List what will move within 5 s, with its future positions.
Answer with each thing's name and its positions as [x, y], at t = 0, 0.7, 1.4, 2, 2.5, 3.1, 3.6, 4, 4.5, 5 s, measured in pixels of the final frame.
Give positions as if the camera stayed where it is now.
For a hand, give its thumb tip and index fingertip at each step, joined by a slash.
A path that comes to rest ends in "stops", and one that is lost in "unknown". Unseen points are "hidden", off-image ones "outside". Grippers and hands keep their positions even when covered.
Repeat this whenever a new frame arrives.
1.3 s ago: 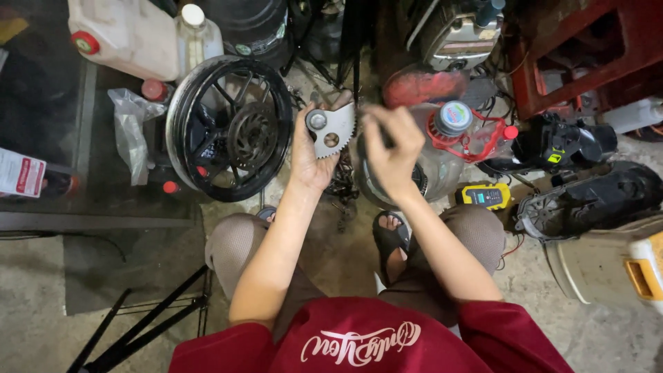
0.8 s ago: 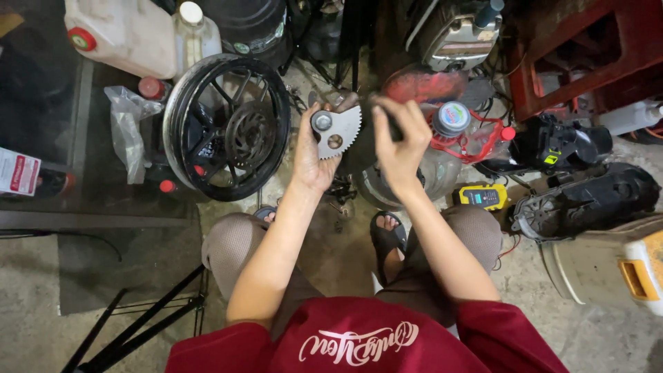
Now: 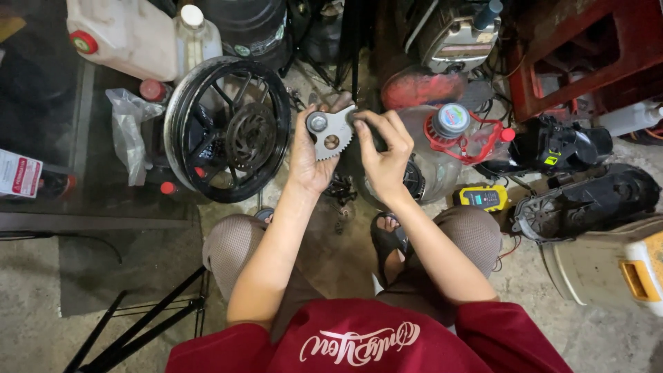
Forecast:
silver toothed sector gear with shaft: [331, 132] [340, 146] [345, 149] [336, 133] [336, 132] [335, 127] [341, 129] [338, 128] [341, 134] [345, 133]
dark cleaning rag: [369, 140] [361, 148] [368, 158] [367, 147] [363, 147] [362, 143] [368, 144] [368, 145] [367, 144] [366, 154]
left hand: [316, 96]/[327, 101] [344, 113]/[347, 123] [348, 116]/[352, 126] [346, 156]/[322, 118] [339, 154]/[327, 116] [342, 146]/[336, 112] [347, 145]/[330, 89] [342, 146]/[336, 97] [341, 146]/[341, 98] [340, 146]/[346, 113]
right hand: [357, 118]/[353, 114] [346, 127]/[345, 122] [379, 103]/[376, 96] [366, 109]/[363, 103] [358, 114]/[353, 109] [356, 117]/[351, 112] [360, 115]/[356, 109] [357, 118]/[353, 111] [360, 118]/[354, 113] [352, 151]/[345, 117]

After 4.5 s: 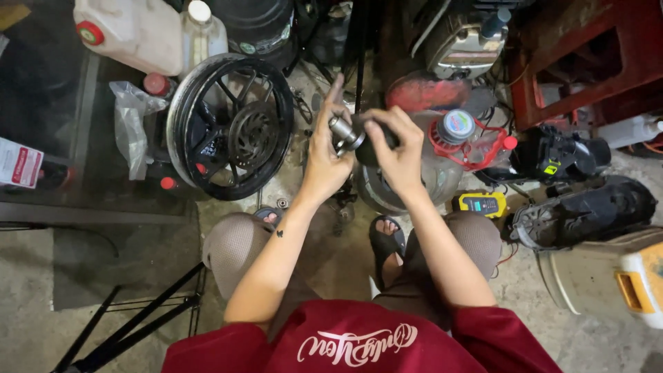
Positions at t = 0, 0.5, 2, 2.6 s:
silver toothed sector gear with shaft: [347, 134] [351, 133] [351, 145] [366, 113]
dark cleaning rag: [373, 145] [370, 155] [365, 177] [362, 171]
left hand: [346, 147]/[348, 97] [344, 146]/[353, 113] [346, 164]/[343, 132] [361, 100]/[336, 111]
right hand: [366, 119]/[361, 113] [356, 151]/[351, 117] [361, 157]/[366, 156] [357, 132]/[365, 135]

